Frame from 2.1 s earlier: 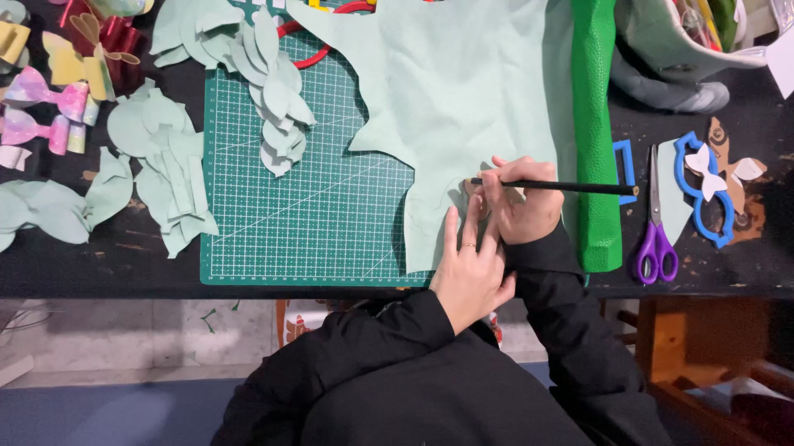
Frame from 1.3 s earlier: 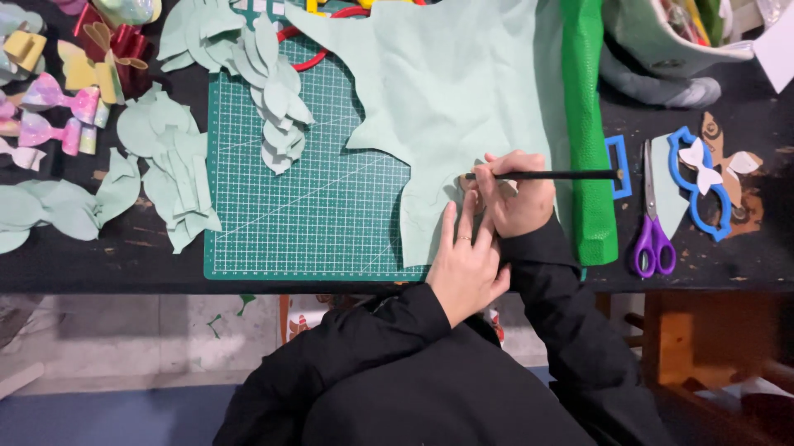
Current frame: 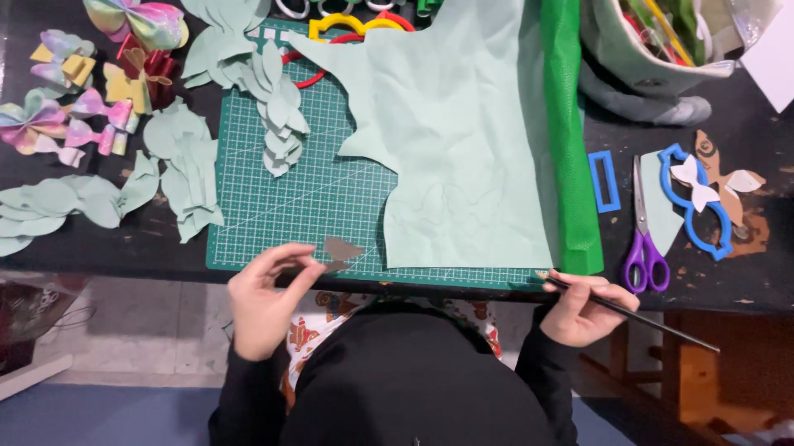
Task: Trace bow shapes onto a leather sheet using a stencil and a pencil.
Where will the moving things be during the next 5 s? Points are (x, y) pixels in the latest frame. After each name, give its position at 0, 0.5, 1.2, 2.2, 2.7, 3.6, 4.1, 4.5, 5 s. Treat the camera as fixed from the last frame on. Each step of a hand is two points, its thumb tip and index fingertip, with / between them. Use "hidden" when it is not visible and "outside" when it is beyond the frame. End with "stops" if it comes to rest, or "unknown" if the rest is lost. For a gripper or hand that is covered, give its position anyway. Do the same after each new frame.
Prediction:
black pencil: (627, 312) (584, 311) (685, 199) (583, 209) (609, 243) (523, 225) (471, 204) (569, 162) (571, 200)
green leather sheet with mint backing: (465, 124) (465, 124) (465, 124) (480, 112) (495, 105) (354, 108) (359, 116) (381, 100) (394, 102)
small brown cardboard bow template: (335, 255) (360, 220) hidden hidden hidden hidden hidden hidden hidden
left hand: (316, 269)/(308, 248) (334, 228)/(326, 209) (402, 263)/(399, 248) (390, 144)/(406, 148) (423, 142)/(381, 172) (283, 131)/(269, 161) (284, 131)/(267, 157) (281, 135)/(266, 159) (284, 129)/(265, 152)
right hand: (584, 281)/(606, 287) (531, 266)/(559, 270) (706, 110)/(707, 106) (565, 192)/(618, 128) (596, 200)/(651, 143) (491, 200)/(493, 167) (455, 210)/(465, 196) (534, 171)/(551, 155) (544, 189)/(557, 165)

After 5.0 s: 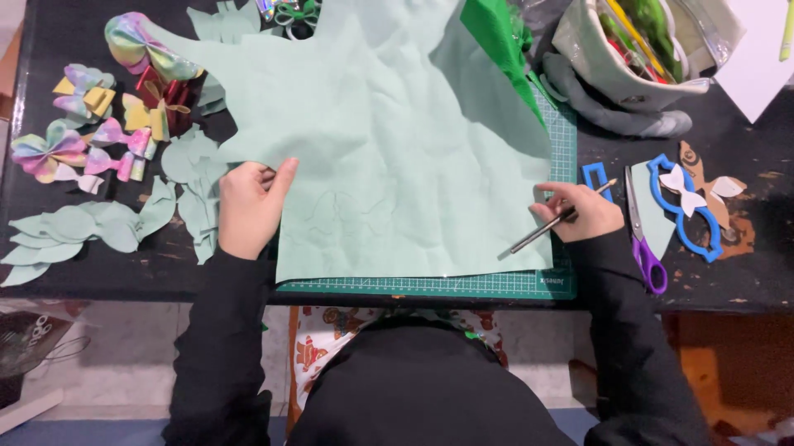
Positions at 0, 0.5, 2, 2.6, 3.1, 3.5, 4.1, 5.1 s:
black pencil: (557, 219) (563, 228) (722, 254) outside (638, 93) outside (434, 218) (413, 63)
green leather sheet with mint backing: (391, 136) (396, 138) (387, 141) (387, 141) (387, 141) (373, 127) (363, 161) (367, 155)
left hand: (292, 162)/(274, 183) (479, 277)/(480, 225) (540, 302)/(528, 249) (542, 306)/(540, 250) (495, 284)/(494, 232) (456, 251)/(465, 205) (447, 253)/(453, 200) (462, 249)/(467, 206)
right hand: (532, 210)/(542, 188) (543, 214)/(547, 187) (692, 235)/(729, 224) outside (666, 76)/(647, 84) (439, 24)/outside (459, 211)/(433, 205) (417, 91)/(418, 55)

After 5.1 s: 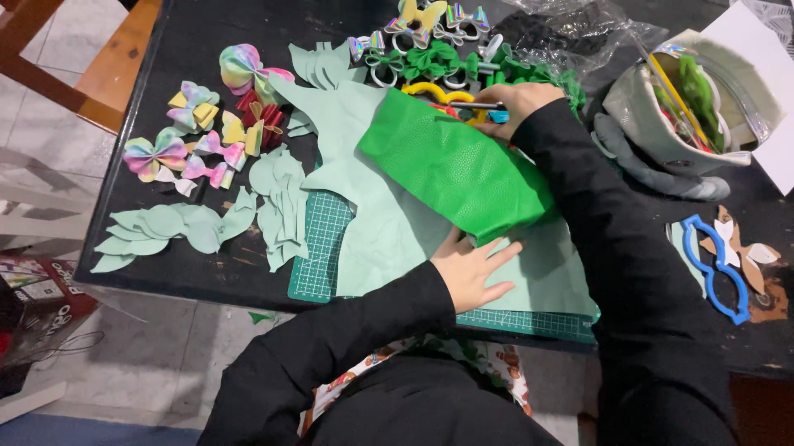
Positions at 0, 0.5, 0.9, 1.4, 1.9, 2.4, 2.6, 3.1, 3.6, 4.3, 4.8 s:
black pencil: (476, 107) outside (682, 261) (570, 320) (665, 373) (579, 305) (578, 307) (578, 306) (578, 305) (578, 308) (601, 310)
green leather sheet with mint backing: (428, 186) (442, 179) (458, 198) (468, 195) stops
yellow bow stencil: (443, 99) (710, 119) (595, 277) (506, 295) (493, 295) stops
left hand: (511, 286)/(520, 244) (505, 253)/(519, 202) (534, 169)/(571, 140) (425, 278)/(430, 238) (471, 324)/(466, 272) (474, 323)/(472, 274) (469, 322)/(464, 279) (470, 327)/(462, 283) (469, 325)/(462, 282) (480, 332)/(470, 286) (479, 328)/(474, 286)
right hand: (478, 131)/(482, 99) (699, 193)/(732, 170) (610, 321)/(625, 293) (544, 317)/(543, 284) (682, 380)/(632, 319) (520, 317)/(529, 288) (521, 321)/(529, 291) (522, 322)/(529, 294) (521, 322)/(529, 293) (522, 322)/(526, 294) (630, 340)/(588, 295)

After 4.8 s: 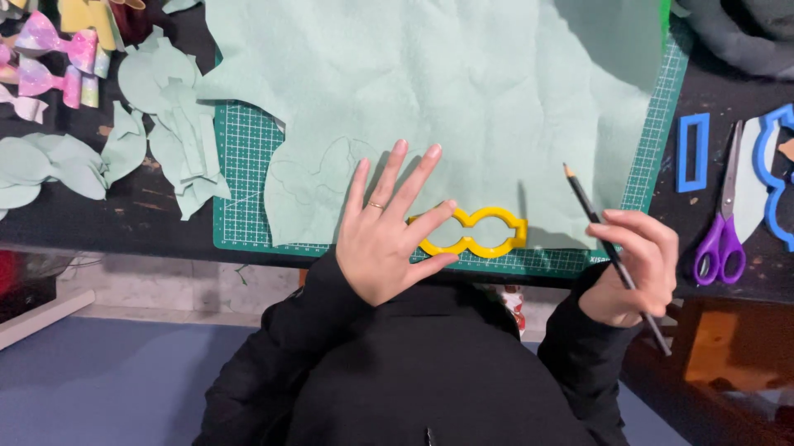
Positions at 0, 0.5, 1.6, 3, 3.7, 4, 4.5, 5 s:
black pencil: (617, 259) (544, 239) (523, 262) (552, 187) (591, 205) (550, 247) (536, 256) (558, 284)
right hand: (646, 309)/(603, 232) (472, 240)/(507, 225) (448, 231)/(473, 233) (485, 209)/(511, 199) (531, 199)/(557, 194) (464, 225)/(489, 220) (450, 223)/(478, 225) (480, 233)/(496, 245)

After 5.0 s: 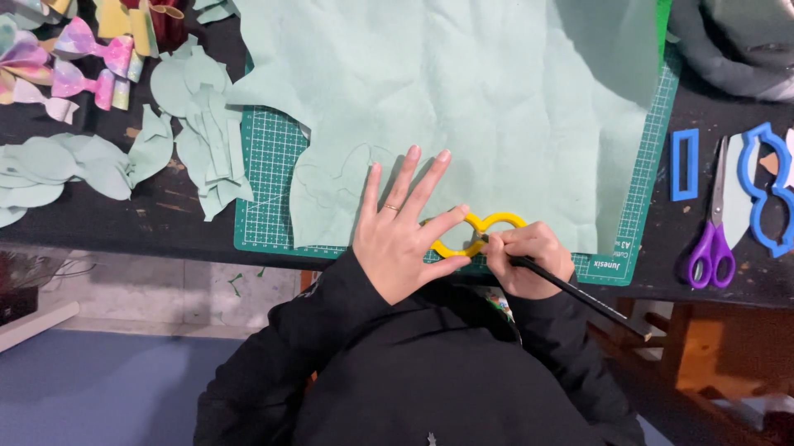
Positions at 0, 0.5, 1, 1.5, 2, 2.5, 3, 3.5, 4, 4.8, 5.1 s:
black pencil: (564, 286) (576, 281) (565, 281) (559, 273) (544, 269) (558, 274) (593, 263) (589, 262) (598, 292) (588, 258) (583, 258)
left hand: (461, 263)/(461, 213) (464, 263)/(462, 214) (460, 262)/(462, 214) (456, 266)/(463, 214) (470, 262)/(469, 211) (496, 267)/(506, 216) (492, 267)/(507, 217) (493, 266)/(506, 217) stops
right hand: (488, 239)/(504, 251) (500, 235)/(524, 242) (487, 235)/(512, 238) (467, 234)/(488, 235) (508, 249)/(518, 214) (510, 257)/(523, 216) (520, 236)/(550, 236) (513, 232)/(537, 237) (530, 241)/(560, 248) (515, 239)/(542, 239) (512, 241)/(538, 239)

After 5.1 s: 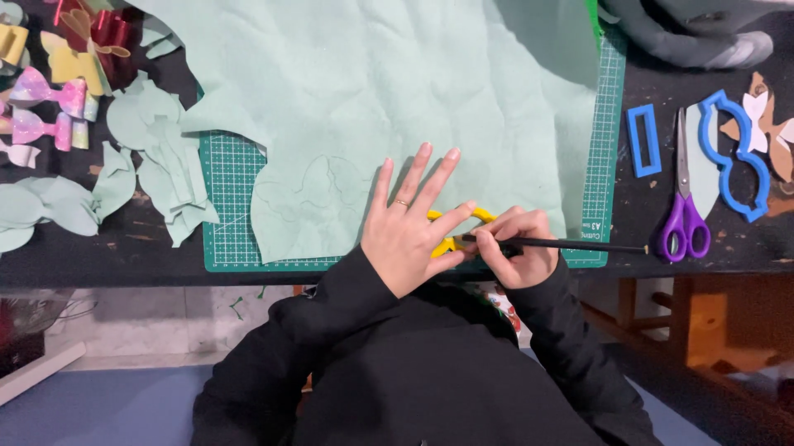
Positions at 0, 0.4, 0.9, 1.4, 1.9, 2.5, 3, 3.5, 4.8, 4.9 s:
black pencil: (552, 244) (568, 199) (567, 186) (614, 262) (543, 250) (613, 249) stops
yellow bow stencil: (444, 230) (445, 232) (446, 233) (447, 237) (446, 243) (521, 232) stops
left hand: (466, 257)/(469, 209) (468, 258)/(470, 208) (470, 257)/(471, 206) (469, 274)/(473, 200) (361, 274)/(354, 240) (494, 268)/(490, 212) (500, 262)/(504, 211) stops
right hand: (483, 235)/(506, 230) (500, 221)/(522, 213) (503, 212)/(524, 206) (546, 230)/(559, 223) (497, 247)/(500, 216) (563, 242)/(573, 211) stops

